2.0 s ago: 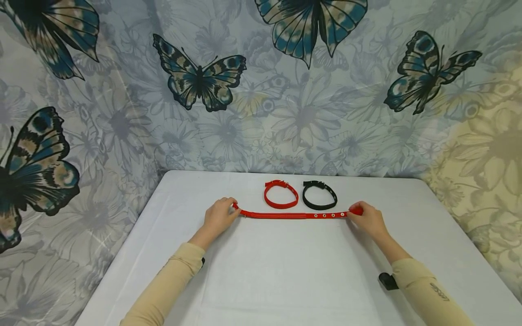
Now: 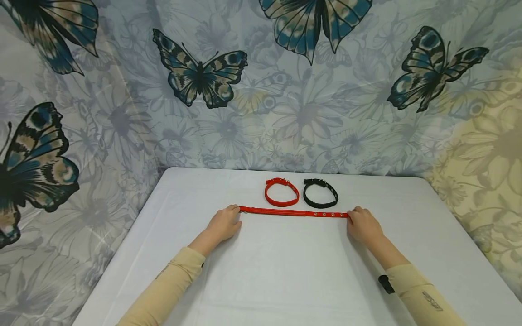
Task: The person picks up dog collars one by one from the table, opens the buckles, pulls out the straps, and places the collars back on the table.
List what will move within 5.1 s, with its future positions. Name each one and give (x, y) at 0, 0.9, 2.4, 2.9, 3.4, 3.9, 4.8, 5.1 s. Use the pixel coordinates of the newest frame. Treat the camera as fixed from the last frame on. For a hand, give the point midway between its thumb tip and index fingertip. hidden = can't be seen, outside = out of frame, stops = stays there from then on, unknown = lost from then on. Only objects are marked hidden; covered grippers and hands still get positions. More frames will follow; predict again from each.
red dog collar: (281, 192) (281, 192) (282, 193) (282, 193) (282, 192) (281, 192) (280, 196) (279, 204)
left hand: (247, 217) (254, 206) (273, 196) (275, 196) (276, 195) (275, 196) (273, 207) (272, 216)
right hand: (358, 219) (350, 211) (307, 200) (306, 201) (306, 195) (304, 195) (303, 208) (300, 215)

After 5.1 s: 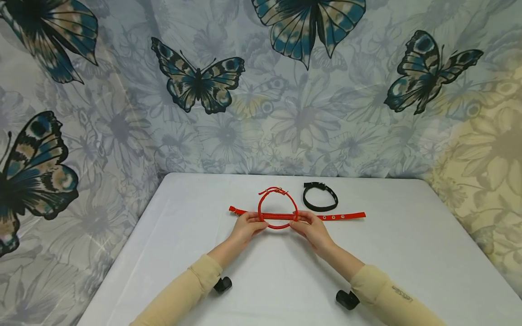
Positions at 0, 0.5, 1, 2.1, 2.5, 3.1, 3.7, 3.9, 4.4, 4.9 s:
red dog collar: (278, 207) (276, 222) (280, 234) (281, 238) stops
left hand: (271, 220) (269, 233) (271, 244) (271, 247) (269, 244) (270, 244) (270, 244) (270, 245) (273, 239) (272, 241)
right hand: (300, 218) (298, 233) (301, 246) (304, 244) (305, 245) (306, 246) (307, 240) stops

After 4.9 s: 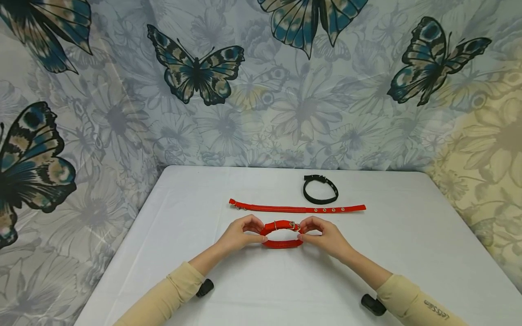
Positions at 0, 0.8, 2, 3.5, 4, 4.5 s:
left hand: (272, 234) (273, 234) (276, 232) (282, 233) stops
right hand: (306, 233) (305, 232) (302, 231) (294, 231) stops

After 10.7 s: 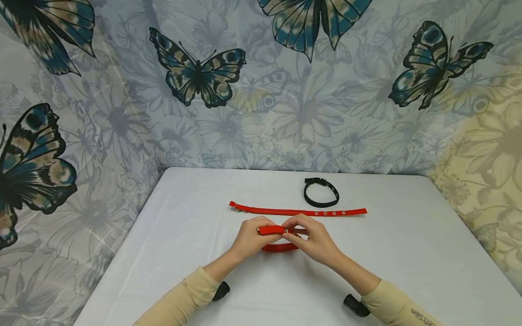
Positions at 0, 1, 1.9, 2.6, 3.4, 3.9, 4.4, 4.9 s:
left hand: (288, 234) (287, 236) (279, 235) (276, 235) stops

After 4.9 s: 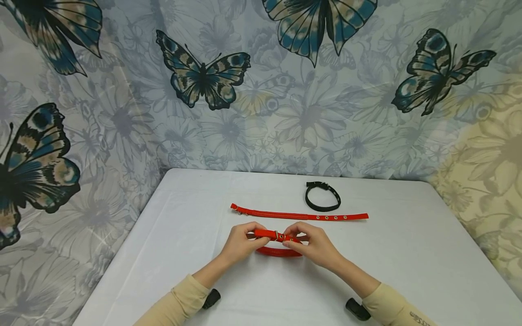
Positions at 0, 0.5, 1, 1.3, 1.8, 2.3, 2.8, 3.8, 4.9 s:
left hand: (276, 238) (275, 238) (275, 238) (281, 238) (288, 240) (288, 243) (288, 242) (283, 239) (282, 239)

